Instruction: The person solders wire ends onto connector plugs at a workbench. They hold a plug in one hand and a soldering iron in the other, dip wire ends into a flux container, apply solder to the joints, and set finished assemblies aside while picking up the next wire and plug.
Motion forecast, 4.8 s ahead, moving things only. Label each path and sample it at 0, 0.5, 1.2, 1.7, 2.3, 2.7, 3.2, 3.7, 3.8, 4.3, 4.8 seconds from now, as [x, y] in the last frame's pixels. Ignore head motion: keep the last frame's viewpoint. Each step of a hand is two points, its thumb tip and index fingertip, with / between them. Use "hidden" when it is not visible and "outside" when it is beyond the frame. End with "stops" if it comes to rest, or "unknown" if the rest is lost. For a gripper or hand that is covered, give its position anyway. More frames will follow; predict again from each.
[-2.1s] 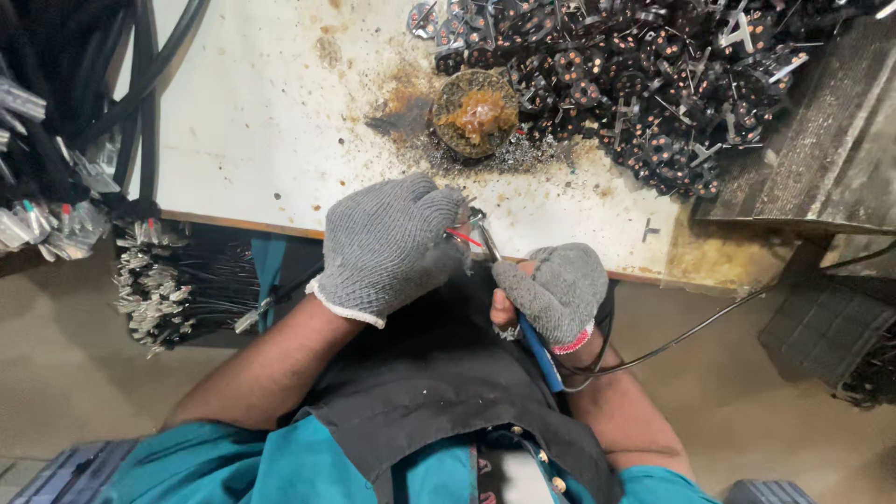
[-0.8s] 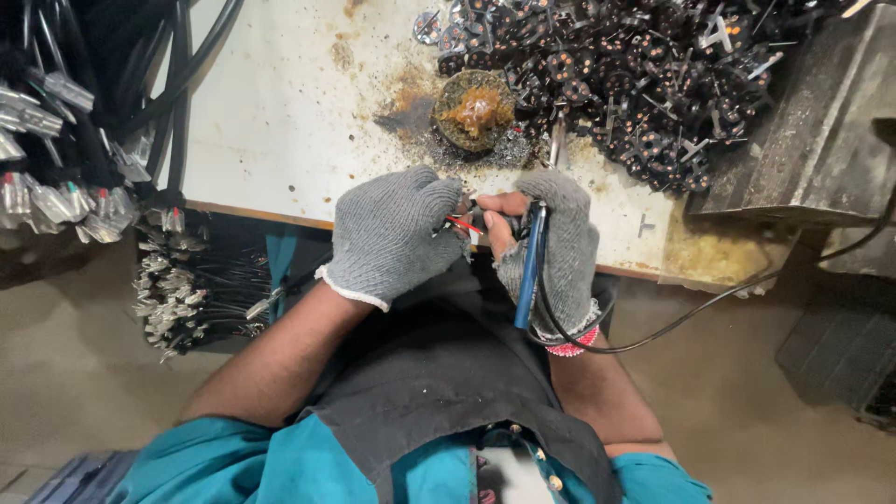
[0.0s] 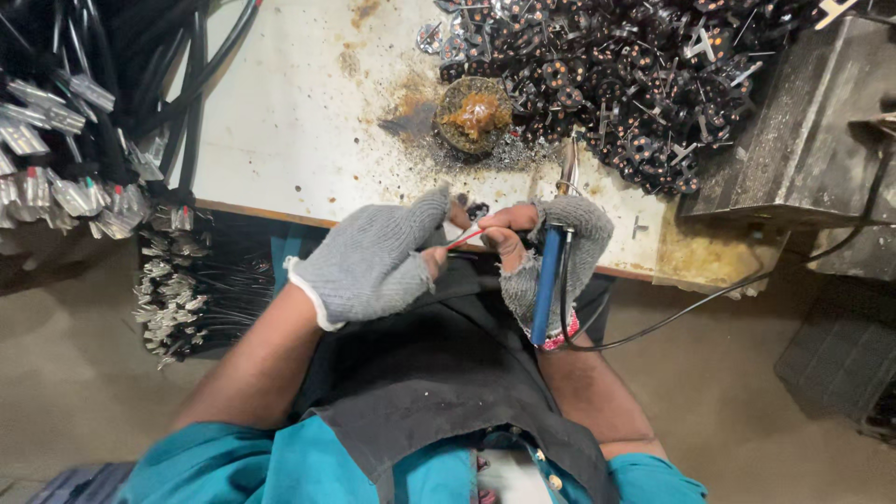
blue-handled soldering iron: [554, 252] [548, 262] [559, 258] [556, 254] [579, 226] [569, 225] [563, 230] [559, 227] [563, 238] [555, 254] [520, 266]
black cable with colored wires and plug: [445, 246] [456, 220] [452, 243] [442, 241] [403, 133] [404, 131] [400, 129] [396, 129] [392, 147] [441, 260] [447, 237]
left hand: [444, 258]/[458, 223] [457, 225]/[448, 231] [455, 252]/[461, 241] [475, 254]/[460, 242] [437, 141]/[422, 137] [441, 141]/[422, 133] [438, 137]/[421, 132] [438, 132]/[423, 131] [429, 160]/[411, 162] [457, 286]/[449, 276] [448, 245]/[439, 232]
right hand: [491, 225]/[531, 215] [479, 251]/[524, 220] [490, 232]/[530, 226] [487, 242]/[534, 221] [514, 203]/[583, 191] [505, 205]/[565, 194] [502, 200]/[524, 203] [501, 200]/[548, 192] [500, 206]/[534, 196] [486, 239]/[500, 219] [468, 240]/[483, 221]

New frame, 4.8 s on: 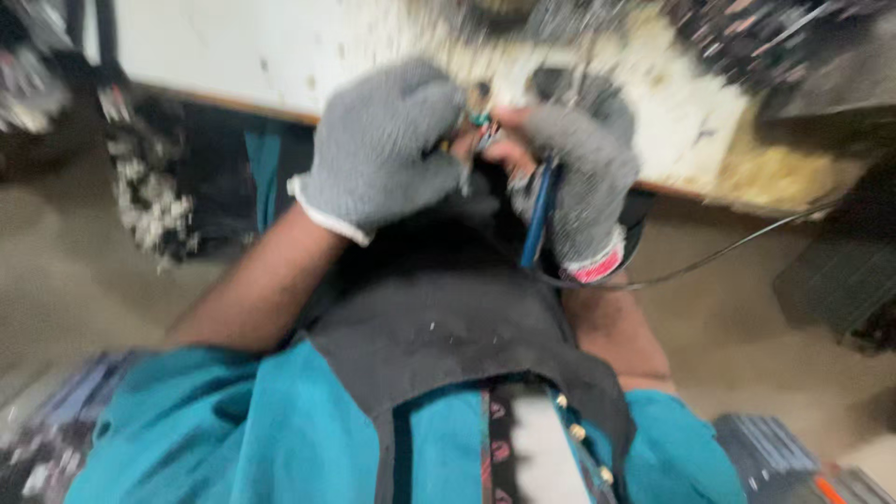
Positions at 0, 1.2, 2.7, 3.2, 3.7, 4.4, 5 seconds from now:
blue-handled soldering iron: [552, 174] [556, 167] [548, 226] [540, 232] [564, 227] [549, 228] [558, 225]
black cable with colored wires and plug: [462, 134] [465, 156] [471, 141] stops
left hand: [463, 145]/[452, 126] [469, 152]/[469, 117] [478, 132]/[477, 99] stops
right hand: [488, 138]/[509, 113] [514, 119]/[532, 109] [524, 201]/[526, 185] [515, 207]/[522, 193] [524, 203]/[532, 183] [514, 209]/[517, 185] [519, 205]/[527, 183]

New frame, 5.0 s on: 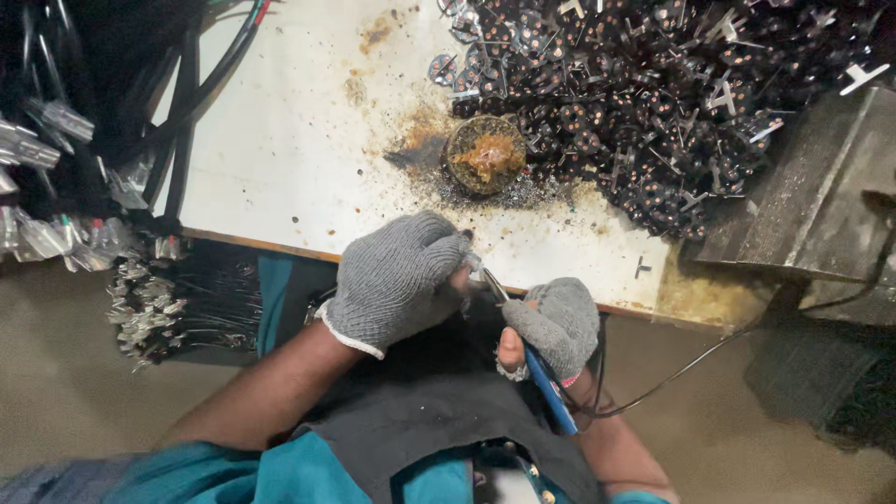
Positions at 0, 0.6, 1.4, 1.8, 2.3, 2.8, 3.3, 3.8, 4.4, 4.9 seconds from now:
blue-handled soldering iron: [531, 350] [627, 259] [570, 344] [526, 303] [526, 303] [545, 294] [554, 274] [605, 298] [691, 223] [555, 290]
black cable with colored wires and plug: [459, 272] [464, 262] [464, 257] [464, 258] [414, 270] [428, 160] outside stops
left hand: [463, 275]/[460, 254] [465, 265]/[462, 251] [462, 266]/[459, 252] [458, 263]/[451, 252] [363, 309]/[364, 272] unknown
right hand: [497, 331]/[503, 313] [590, 241]/[607, 209] [527, 281]/[531, 267] [487, 266]/[479, 249] [489, 269]/[484, 252] [510, 256]/[524, 239] [515, 240]/[526, 239] [543, 269]/[590, 263] [628, 170]/[671, 172] [494, 273]/[524, 254]

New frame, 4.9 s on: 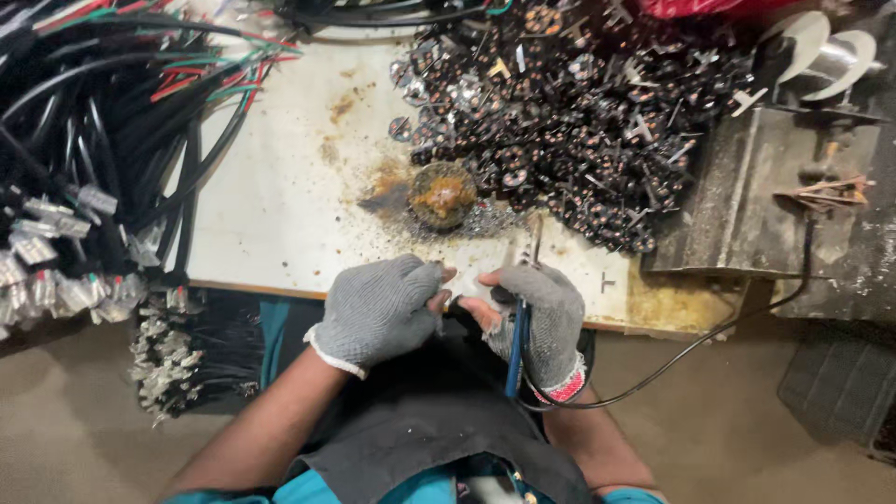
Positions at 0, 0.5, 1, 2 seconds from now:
blue-handled soldering iron: [522, 311] [513, 317] [516, 276] [509, 279]
small round black connector plug: hidden [476, 236] [474, 238] [434, 269]
left hand: [442, 298]/[448, 273] [444, 308]/[449, 274] [431, 310]/[439, 290] [426, 283]/[428, 272]
right hand: [466, 301]/[490, 281] [467, 296]/[482, 299] [471, 256]/[498, 238] [470, 276]/[481, 262]

